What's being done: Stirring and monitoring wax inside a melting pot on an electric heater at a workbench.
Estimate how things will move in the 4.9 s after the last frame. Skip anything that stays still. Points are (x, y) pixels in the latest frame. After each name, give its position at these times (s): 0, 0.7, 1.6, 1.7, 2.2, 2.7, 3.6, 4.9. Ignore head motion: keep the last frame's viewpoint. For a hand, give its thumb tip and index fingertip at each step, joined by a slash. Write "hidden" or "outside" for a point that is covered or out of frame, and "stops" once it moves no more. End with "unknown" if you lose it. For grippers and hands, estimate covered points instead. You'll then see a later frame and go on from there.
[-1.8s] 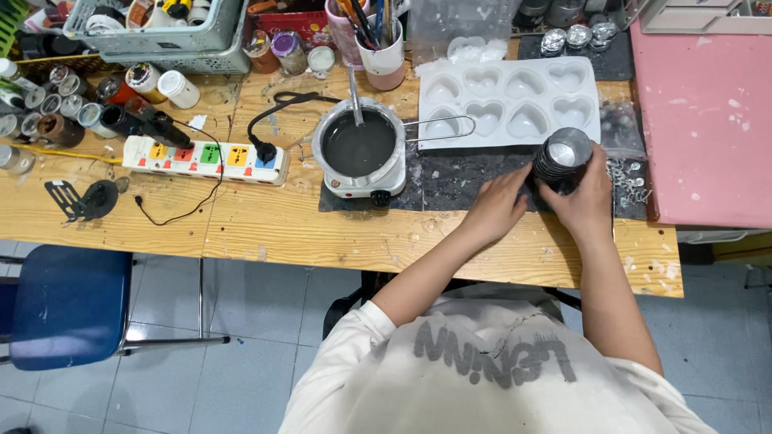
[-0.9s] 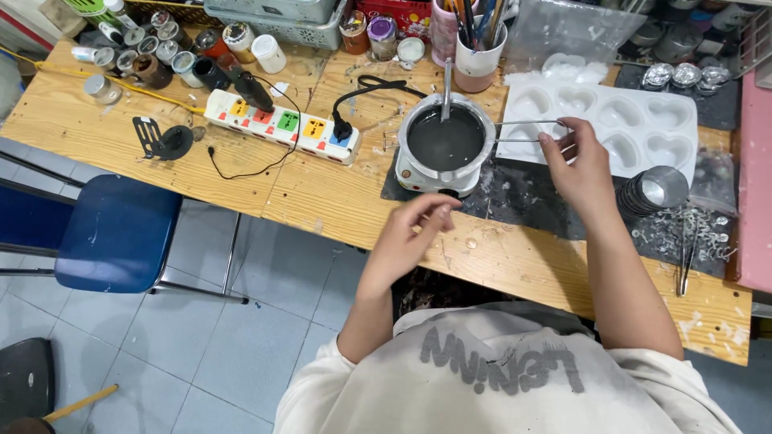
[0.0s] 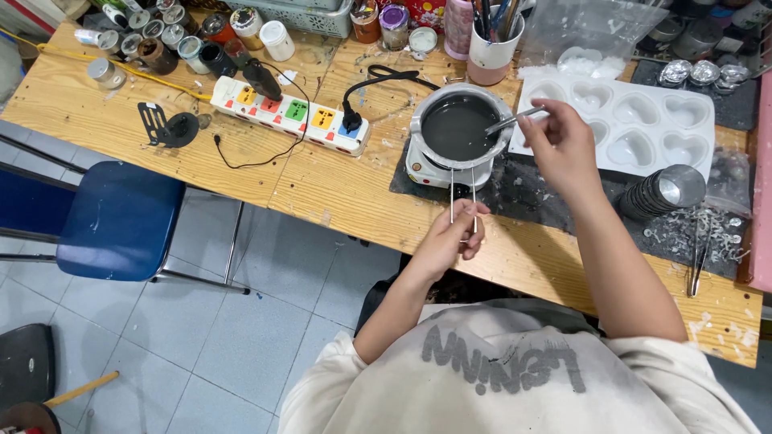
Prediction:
metal spoon: (511, 121) (488, 121) (491, 130) (492, 127) (473, 109) (455, 87) (445, 95) (485, 110)
left hand: (473, 206)/(488, 212) (456, 210)/(465, 210) (455, 208)/(461, 206) (455, 208)/(461, 206) (455, 207)/(462, 205) (454, 208)/(462, 206) (435, 206)/(445, 210) (459, 209)/(468, 210)
right hand: (523, 120)/(533, 103) (516, 100)/(510, 109) (522, 114)/(511, 122) (527, 114)/(513, 122) (498, 121)/(505, 119) (460, 56)/(475, 67) (484, 92)/(470, 93) (512, 92)/(509, 97)

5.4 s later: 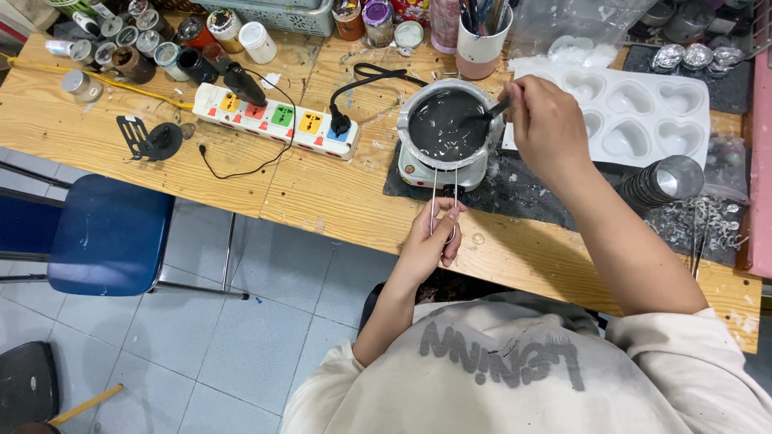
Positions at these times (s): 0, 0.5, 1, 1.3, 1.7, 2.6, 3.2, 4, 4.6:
metal spoon: (490, 115) (484, 117) (484, 109) (479, 115) (480, 115) (469, 121) (473, 130) (485, 111) (481, 120)
right hand: (509, 88)/(509, 99) (503, 90)/(500, 102) (498, 85)/(502, 97) (491, 95)/(486, 108) (495, 97)/(487, 108) (489, 129)/(484, 122) (494, 132)/(488, 130) (505, 118)/(499, 114) (499, 114)/(492, 116)

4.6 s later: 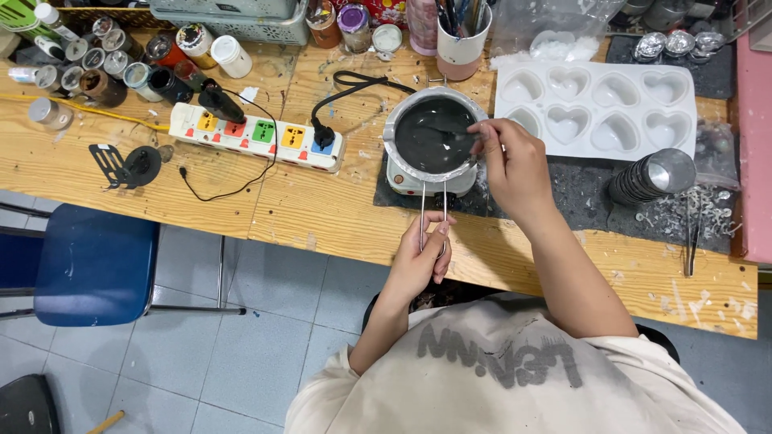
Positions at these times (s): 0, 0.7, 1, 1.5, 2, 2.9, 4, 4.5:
metal spoon: (464, 135) (476, 134) (449, 136) (432, 152) (434, 153) (450, 143) (465, 151) (475, 113)
right hand: (483, 128)/(475, 130) (492, 118)/(486, 127) (474, 135)/(465, 133) (458, 175)/(448, 161) (464, 182)/(452, 168) (477, 172)/(468, 158) (502, 137)/(493, 139) (511, 120)/(511, 122)

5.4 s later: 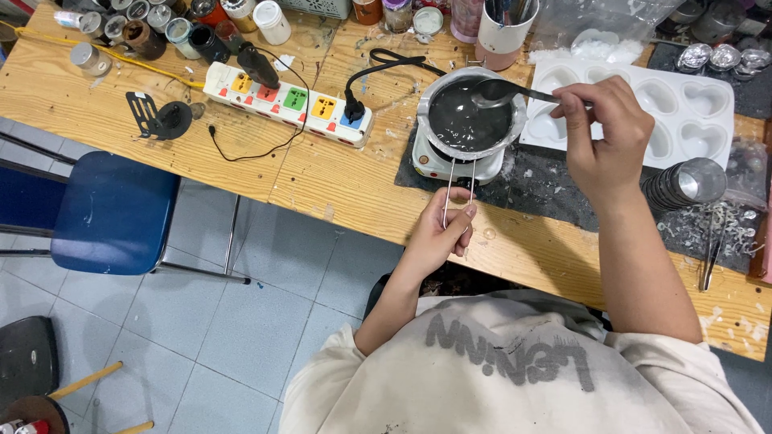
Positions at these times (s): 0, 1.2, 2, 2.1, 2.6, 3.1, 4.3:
metal spoon: (519, 92) (464, 116) (514, 99) (516, 107) (498, 130) (498, 141) (497, 120)
left hand: (474, 209)/(473, 201) (455, 207)/(463, 186) (443, 201)/(452, 187) (444, 203)/(454, 188) (463, 207)/(466, 189) (463, 207)/(466, 190) (450, 203)/(464, 195)
right hand: (574, 93)/(565, 95) (477, 104)/(469, 101) (549, 91)/(548, 86) (548, 99)/(550, 96) (536, 116)/(527, 120) (530, 145)/(532, 143) (529, 151)/(527, 138)

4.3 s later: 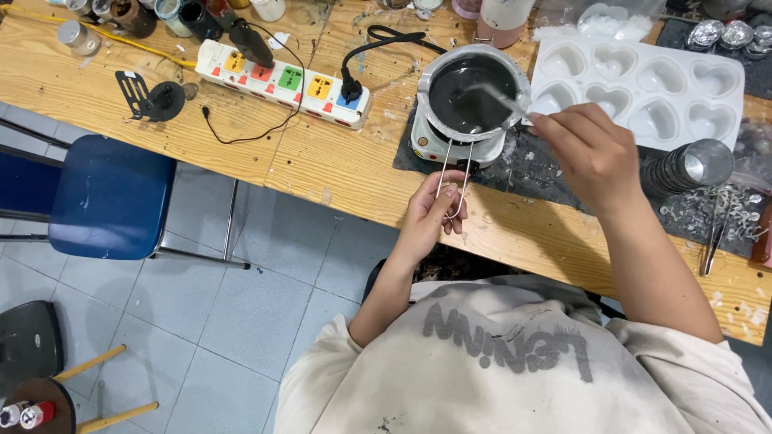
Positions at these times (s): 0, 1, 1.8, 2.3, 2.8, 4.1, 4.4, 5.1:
metal spoon: (501, 99) (601, 103) (592, 173) (608, 160) stops
left hand: (451, 187)/(465, 179) (455, 187)/(471, 179) (457, 188)/(472, 177) (459, 189)/(474, 178) (460, 190)/(475, 178) (462, 193)/(479, 182) (461, 193)/(478, 182) (415, 195)/(473, 190)
right hand: (534, 131)/(532, 117) (642, 147)/(633, 140) (616, 210)/(618, 201) (548, 173)/(549, 159) (537, 165)/(537, 154) (537, 168)/(538, 159) (535, 159)/(546, 155) (521, 87)/(527, 74)

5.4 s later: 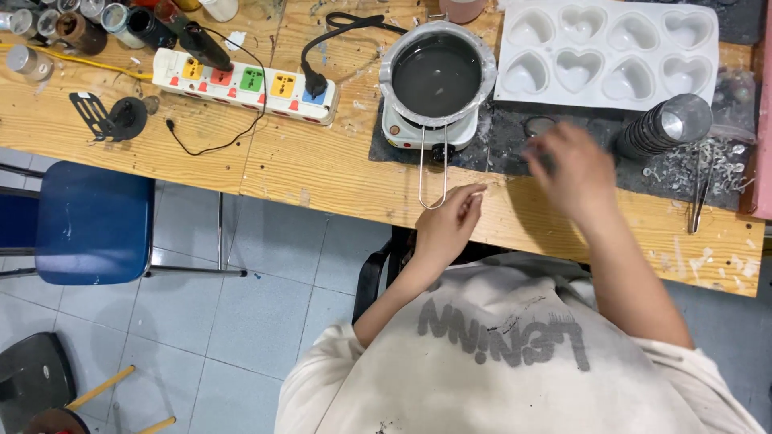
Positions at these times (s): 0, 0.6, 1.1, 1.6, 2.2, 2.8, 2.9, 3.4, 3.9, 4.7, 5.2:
left hand: (481, 201)/(484, 189) (488, 177)/(490, 159) (478, 180)/(480, 160) (479, 179)/(481, 175) (534, 181)/(527, 172) (429, 73)/(427, 70) (426, 80)/(425, 72) (390, 137)/(387, 157) (431, 178)/(435, 156) (446, 187)/(430, 155) (444, 183)/(422, 155)
right hand: (529, 155)/(534, 142) (554, 162)/(539, 143) (537, 167)/(547, 165) (516, 185)/(522, 178) (522, 184)/(520, 177) (498, 112)/(508, 105) (469, 81)/(475, 77) (499, 90)/(514, 84) (450, 176)/(450, 155) (448, 184)/(442, 155) (447, 188)/(437, 158)

